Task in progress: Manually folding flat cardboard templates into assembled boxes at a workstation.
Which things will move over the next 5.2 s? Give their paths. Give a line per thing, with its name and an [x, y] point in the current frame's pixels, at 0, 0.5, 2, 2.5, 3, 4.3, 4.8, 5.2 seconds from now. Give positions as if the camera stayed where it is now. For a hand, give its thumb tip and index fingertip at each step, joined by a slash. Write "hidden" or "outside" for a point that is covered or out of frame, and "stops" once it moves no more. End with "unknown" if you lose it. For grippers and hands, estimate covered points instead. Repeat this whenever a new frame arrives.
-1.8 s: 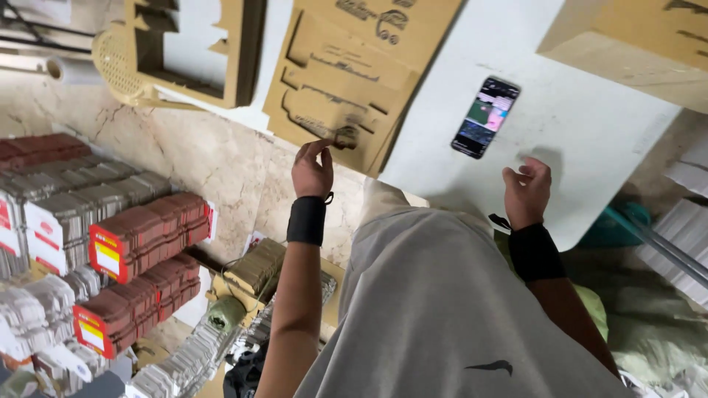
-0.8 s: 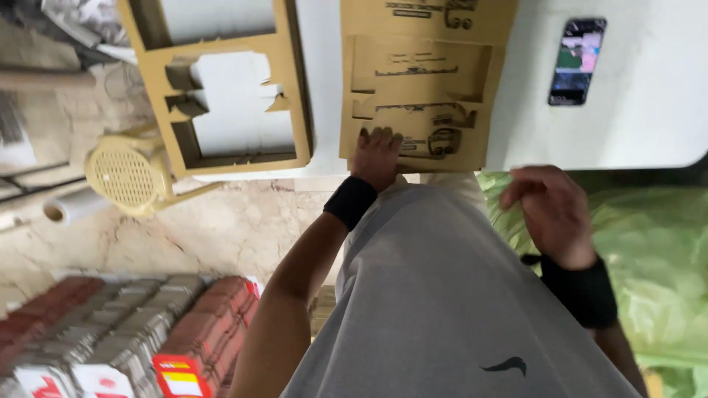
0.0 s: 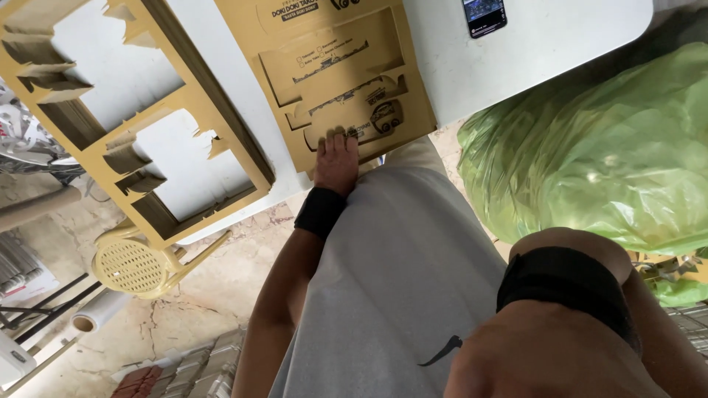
bundle of printed brown die-cut cardboard sheets: [332, 46] [328, 43] [346, 16] [417, 26] [575, 50] [336, 53] [333, 47] [337, 44]
left hand: [357, 148]/[350, 145] [356, 148]/[350, 146] [353, 68]/[349, 63] unknown
right hand: outside outside [458, 167]/[452, 163] [416, 132]/[408, 117] [455, 118]/[462, 88] [415, 88]/[414, 96] [417, 80]/[421, 80] [417, 79]/[423, 78]

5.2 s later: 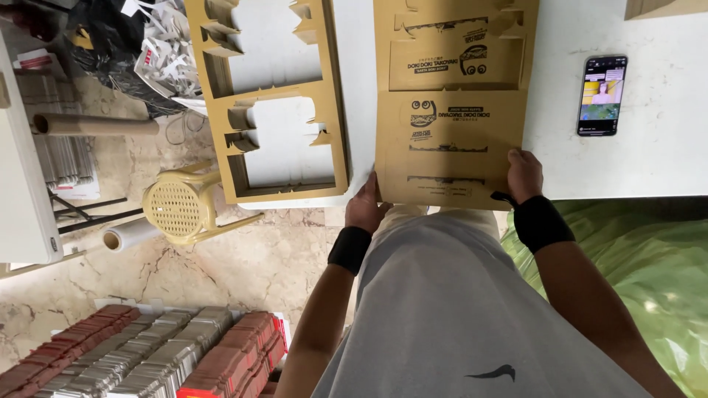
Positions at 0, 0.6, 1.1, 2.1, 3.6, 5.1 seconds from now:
bundle of printed brown die-cut cardboard sheets: [454, 93] [453, 97] [449, 103] [451, 104] [439, 99] [442, 104]
left hand: [391, 206]/[372, 171] [391, 209]/[374, 182] [388, 213]/[372, 185] [388, 184]/[378, 186] [386, 184]/[375, 188] [384, 197]/[391, 191]
right hand: [513, 148]/[516, 149] [494, 167]/[520, 149] [494, 216]/[496, 166] [499, 211]/[492, 173] [391, 189]/[404, 194] [401, 185]/[405, 194]

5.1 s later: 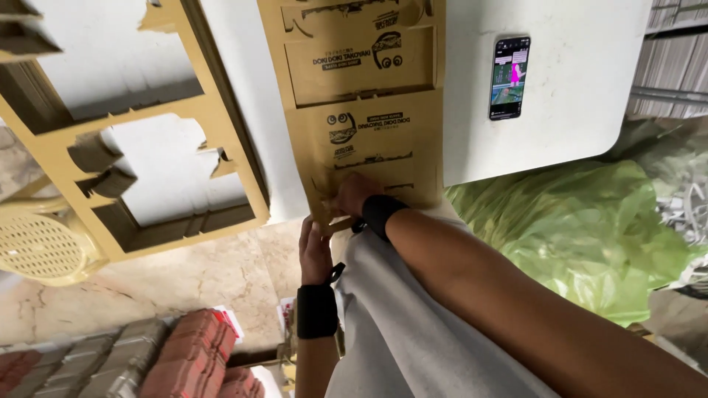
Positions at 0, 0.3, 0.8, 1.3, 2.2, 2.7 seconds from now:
left hand: [317, 219]/[322, 207] [318, 227]/[325, 211] [317, 224]/[328, 215] [320, 226]/[334, 224] [327, 202]/[300, 197] [326, 199]/[300, 196]
right hand: [332, 201]/[339, 210] [325, 208]/[338, 215] [353, 213]/[373, 217] [368, 213]/[389, 212] [370, 204]/[390, 209] [437, 156]/[442, 172]

